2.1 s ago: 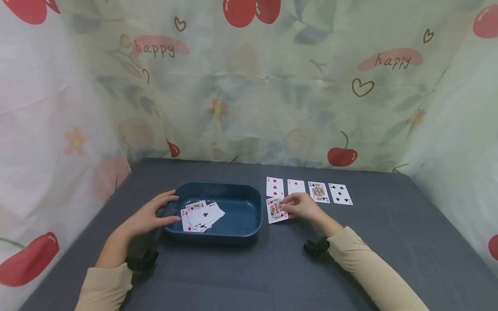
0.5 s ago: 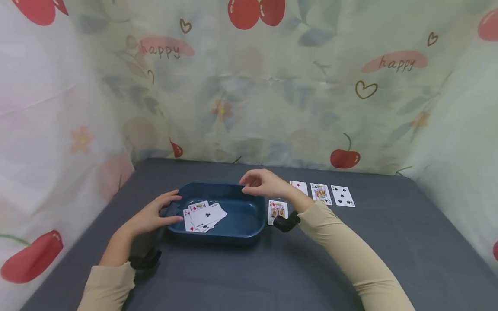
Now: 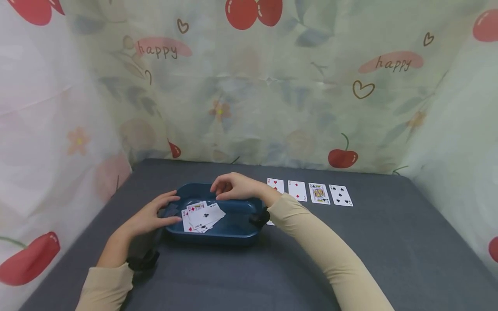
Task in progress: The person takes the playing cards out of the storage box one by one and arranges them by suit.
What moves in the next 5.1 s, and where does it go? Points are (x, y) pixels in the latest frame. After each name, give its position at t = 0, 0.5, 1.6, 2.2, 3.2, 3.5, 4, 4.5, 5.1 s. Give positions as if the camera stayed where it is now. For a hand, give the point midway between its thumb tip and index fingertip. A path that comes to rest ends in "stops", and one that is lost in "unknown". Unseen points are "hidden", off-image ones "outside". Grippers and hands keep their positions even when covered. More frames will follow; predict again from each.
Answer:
ace of clubs card: (207, 216) (207, 216) (206, 215) (208, 215) (228, 189) (249, 188) (291, 192) (318, 205) (326, 215)
right hand: (216, 195) (207, 202) (206, 210) (208, 209) (232, 180) (253, 180) (294, 186) (319, 199) (327, 211)

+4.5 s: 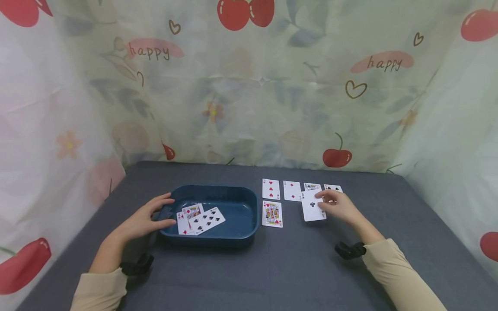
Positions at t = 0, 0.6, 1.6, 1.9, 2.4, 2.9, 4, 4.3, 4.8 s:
ace of clubs card: (313, 205) (321, 215) stops
right hand: (314, 199) (322, 211) (320, 214) (311, 206) (264, 193) (223, 193) (200, 212) stops

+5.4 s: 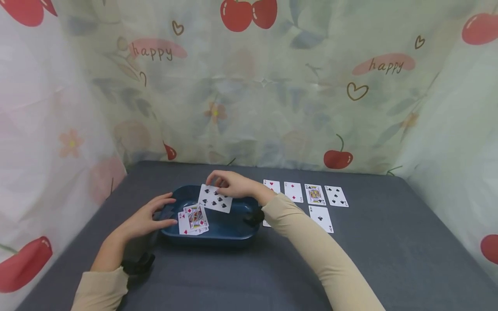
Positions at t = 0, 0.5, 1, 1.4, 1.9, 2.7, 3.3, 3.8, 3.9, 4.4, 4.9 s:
eight of spades card: (216, 199) (243, 190) (272, 189) (291, 194) (322, 198) (349, 219) (347, 220) stops
right hand: (214, 187) (243, 182) (273, 181) (292, 185) (322, 190) (348, 211) (346, 214) (341, 211) (337, 209) (297, 196) (246, 187)

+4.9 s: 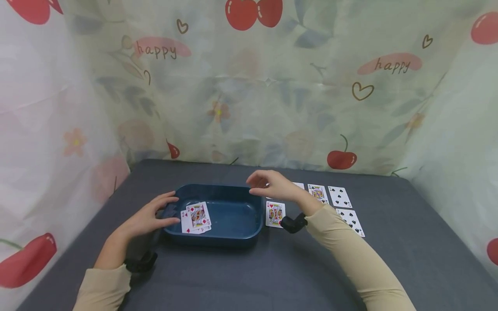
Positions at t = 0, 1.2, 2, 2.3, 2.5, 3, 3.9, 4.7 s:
queen of diamonds card: (198, 215) (199, 216) (200, 219) (201, 219) (200, 216) (214, 197) (283, 192) (302, 213)
right hand: (249, 187) (197, 205) (199, 212) (198, 208) (199, 202) (214, 185) (282, 180) (300, 200)

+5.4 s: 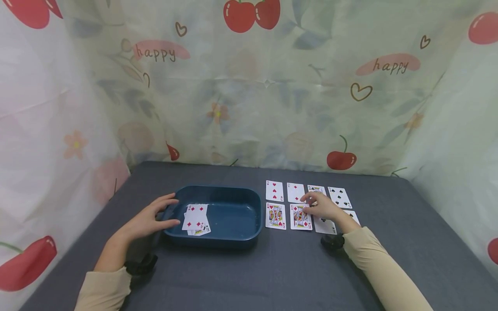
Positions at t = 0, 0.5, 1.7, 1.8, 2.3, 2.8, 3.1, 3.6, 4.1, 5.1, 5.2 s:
four of diamonds card: (195, 217) (195, 217) (195, 217) (195, 217) (194, 215) (194, 217) (195, 218) (195, 215) (224, 196) (293, 199) (298, 201)
right hand: (300, 204) (298, 200) (216, 193) (211, 193) (198, 207) (196, 213) (197, 215) (197, 201) (223, 183) (293, 187) (297, 191)

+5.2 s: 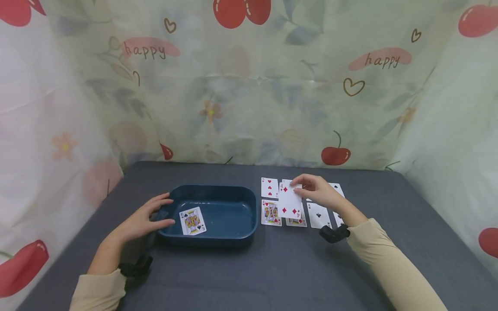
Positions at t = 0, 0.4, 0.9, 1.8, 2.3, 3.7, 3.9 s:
four of diamonds card: (290, 199) (300, 220) (300, 239) (300, 243) (300, 238) stops
right hand: (291, 188) (299, 206) (298, 223) (298, 229) (288, 217) (198, 201) (196, 206)

